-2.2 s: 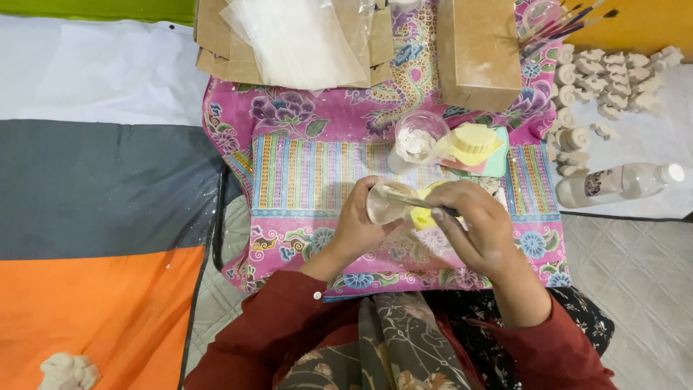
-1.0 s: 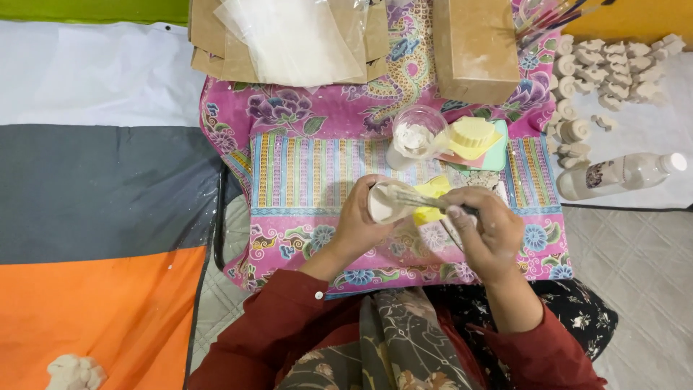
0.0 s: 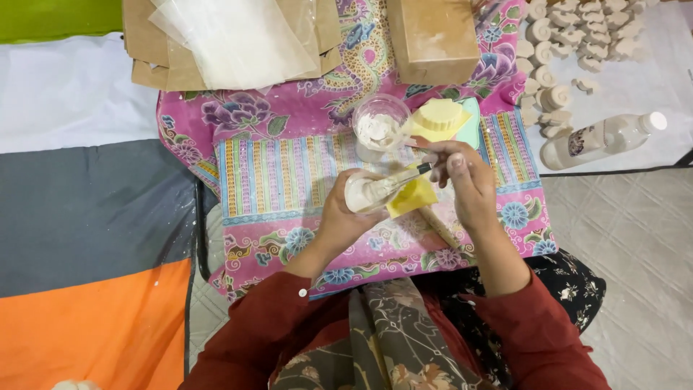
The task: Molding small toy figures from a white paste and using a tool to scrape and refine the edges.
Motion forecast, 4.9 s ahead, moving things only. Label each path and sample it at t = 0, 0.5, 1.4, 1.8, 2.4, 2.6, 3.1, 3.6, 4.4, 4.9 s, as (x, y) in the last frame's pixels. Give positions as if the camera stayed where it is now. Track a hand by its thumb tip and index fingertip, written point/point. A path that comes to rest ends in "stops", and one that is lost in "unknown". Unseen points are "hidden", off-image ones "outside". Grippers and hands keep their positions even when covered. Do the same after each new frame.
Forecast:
small clear plastic mixing cup: (365, 193) (332, 196) (320, 196) (318, 196) (324, 193) (325, 193) (322, 193) (324, 194) (325, 194) (332, 197)
small metal whisk with black tip: (396, 180) (363, 179) (350, 178) (348, 176) (356, 173) (356, 174) (353, 174) (355, 175) (356, 174) (363, 179)
yellow square silicone seahorse mold: (410, 194) (395, 188) (406, 214) (400, 186) (381, 183) (381, 183) (379, 179) stops
left hand: (393, 215)/(370, 173) (362, 219)/(330, 177) (353, 216)/(322, 174) (351, 215)/(320, 174) (353, 216)/(322, 173) (353, 217)/(322, 174) (352, 217)/(321, 173) (352, 219)/(321, 175) (355, 219)/(322, 176) (357, 221)/(327, 180)
right hand: (447, 157)/(429, 149) (414, 185)/(413, 168) (428, 223)/(425, 224) (419, 195)/(426, 182) (402, 191)/(413, 171) (400, 193)/(408, 174) (401, 189)/(411, 169) (400, 191)/(411, 169) (402, 185)/(413, 166) (413, 189)/(423, 175)

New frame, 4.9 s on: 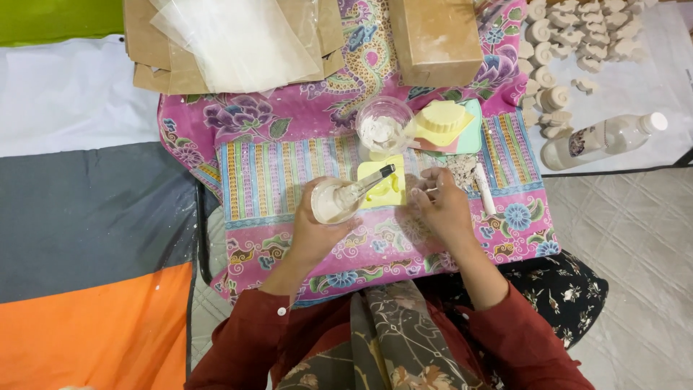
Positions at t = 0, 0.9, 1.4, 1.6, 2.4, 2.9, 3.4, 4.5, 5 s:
small clear plastic mixing cup: (335, 202) (369, 217) (371, 211) (370, 208) (362, 203) (358, 197) (359, 194) (363, 188) (364, 187)
small metal whisk with black tip: (366, 183) (382, 220) (397, 210) (397, 210) (409, 198) (451, 184) (460, 184) stops
left hand: (361, 225)/(330, 184) (390, 231)/(371, 197) (386, 235)/(367, 193) (390, 234)/(367, 192) (385, 229)/(357, 187) (369, 221)/(347, 181) (364, 216)/(349, 181) (354, 209)/(347, 177) (356, 208)/(348, 176)
right hand: (416, 192)/(425, 178) (382, 218)/(381, 216) (411, 218)/(401, 212) (410, 220)/(402, 213) (439, 202)/(427, 194) (489, 187)/(478, 182) (497, 190)/(485, 184) stops

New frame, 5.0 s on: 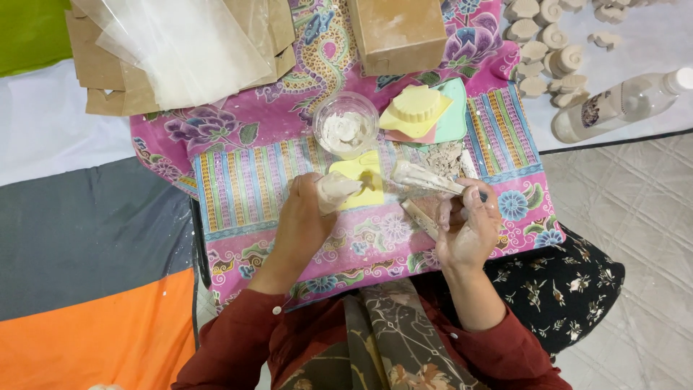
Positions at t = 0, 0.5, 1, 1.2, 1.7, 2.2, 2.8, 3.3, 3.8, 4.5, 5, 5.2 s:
small clear plastic mixing cup: (337, 191) (337, 192) (333, 194) (334, 194) (340, 193) (343, 193) (331, 195) (316, 204) (297, 193) (281, 180) stops
small metal whisk with black tip: (437, 182) (438, 184) (437, 185) (437, 186) (440, 187) (439, 188) (436, 189) (341, 192) (321, 187) (301, 165) stops
left hand: (331, 214)/(318, 182) (331, 215)/(317, 182) (326, 217)/(314, 185) (325, 217)/(315, 185) (324, 217)/(318, 185) (318, 212)/(319, 180) (327, 219)/(315, 185) (347, 229)/(318, 187) (325, 213)/(292, 177) (310, 198)/(281, 168) stops
right hand: (476, 189)/(466, 182) (475, 192)/(466, 184) (474, 192)/(465, 186) (474, 193)/(464, 186) (476, 194)/(466, 187) (474, 196)/(465, 189) (471, 197)/(463, 189) (357, 189)/(354, 182) (375, 184)/(375, 170) (386, 199)/(387, 179) (383, 200)/(385, 182) (380, 201)/(382, 182)

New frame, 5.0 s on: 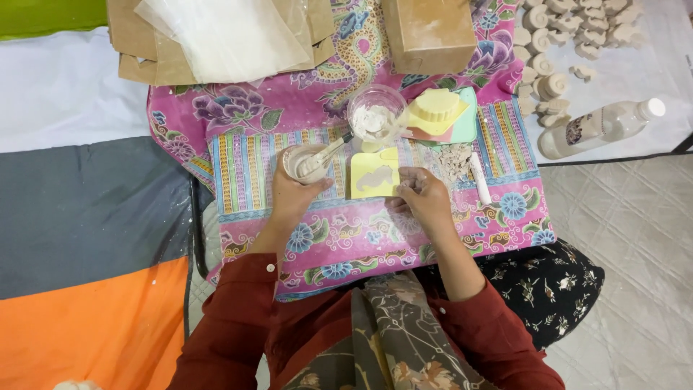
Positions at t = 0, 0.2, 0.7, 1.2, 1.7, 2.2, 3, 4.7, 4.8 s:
small clear plastic mixing cup: (306, 164) (306, 164) (306, 165) (310, 165) (319, 178) (450, 222) (539, 198) (543, 148) (543, 147)
small metal whisk with black tip: (327, 152) (327, 152) (326, 153) (333, 157) (345, 172) (474, 220) (564, 209) (556, 155) (556, 155)
left hand: (330, 183)/(303, 152) (330, 184)/(302, 151) (329, 185)/(301, 153) (335, 187)/(309, 151) (352, 205)/(328, 163) (417, 252)/(400, 194) (361, 216)/(356, 198) (322, 213)/(304, 194) (324, 202)/(307, 190)
right hand: (401, 189)/(401, 173) (398, 190)/(399, 173) (403, 186)/(405, 172) (405, 185)/(407, 171) (351, 194)/(345, 188) (474, 236)/(468, 237) (543, 222)/(542, 218) (544, 167)/(546, 162) (558, 165)/(562, 165)

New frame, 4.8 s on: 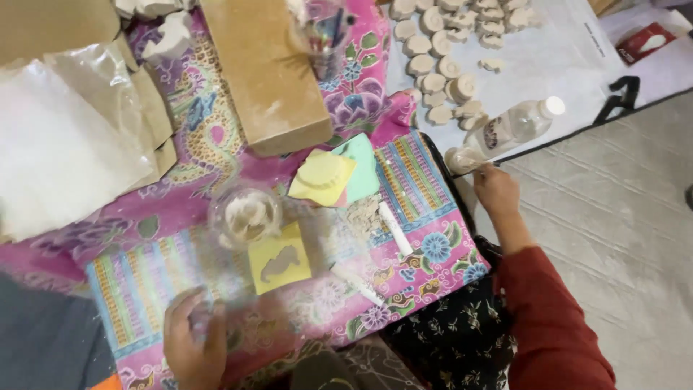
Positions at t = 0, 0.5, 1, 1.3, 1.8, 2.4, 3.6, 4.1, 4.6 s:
yellow square silicone seahorse mold: (278, 259) (278, 259) (280, 256) (283, 256) (325, 259) (422, 163) (402, 133) stops
left hand: (225, 307)/(206, 294) (241, 277)/(239, 264) (245, 283)/(234, 254) (248, 284)/(238, 256) (290, 286)/(289, 281) (394, 178)/(397, 173) (392, 161)/(382, 143) (398, 169)/(388, 145) (439, 256)/(448, 246)
right hand: (483, 172)/(487, 171) (334, 253)/(328, 240) (314, 247)/(307, 226) (315, 250)/(308, 222) (357, 262)/(354, 223) (449, 169)/(455, 138) (425, 133)/(430, 106) (431, 135)/(433, 114) (414, 152)/(408, 137)

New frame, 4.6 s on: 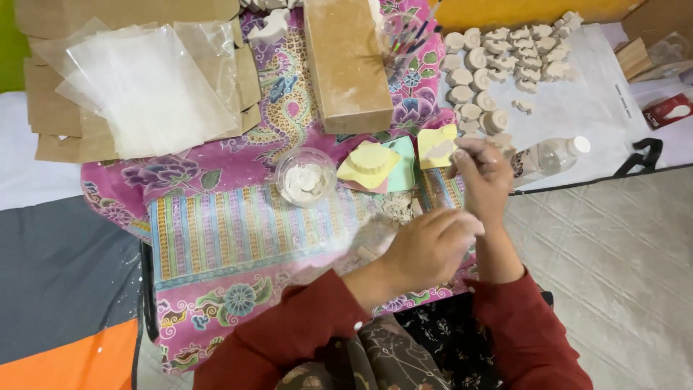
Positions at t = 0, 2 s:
left hand: (469, 239)/(477, 232) (342, 280)/(351, 267)
right hand: (456, 155)/(453, 142) (574, 176)/(569, 178)

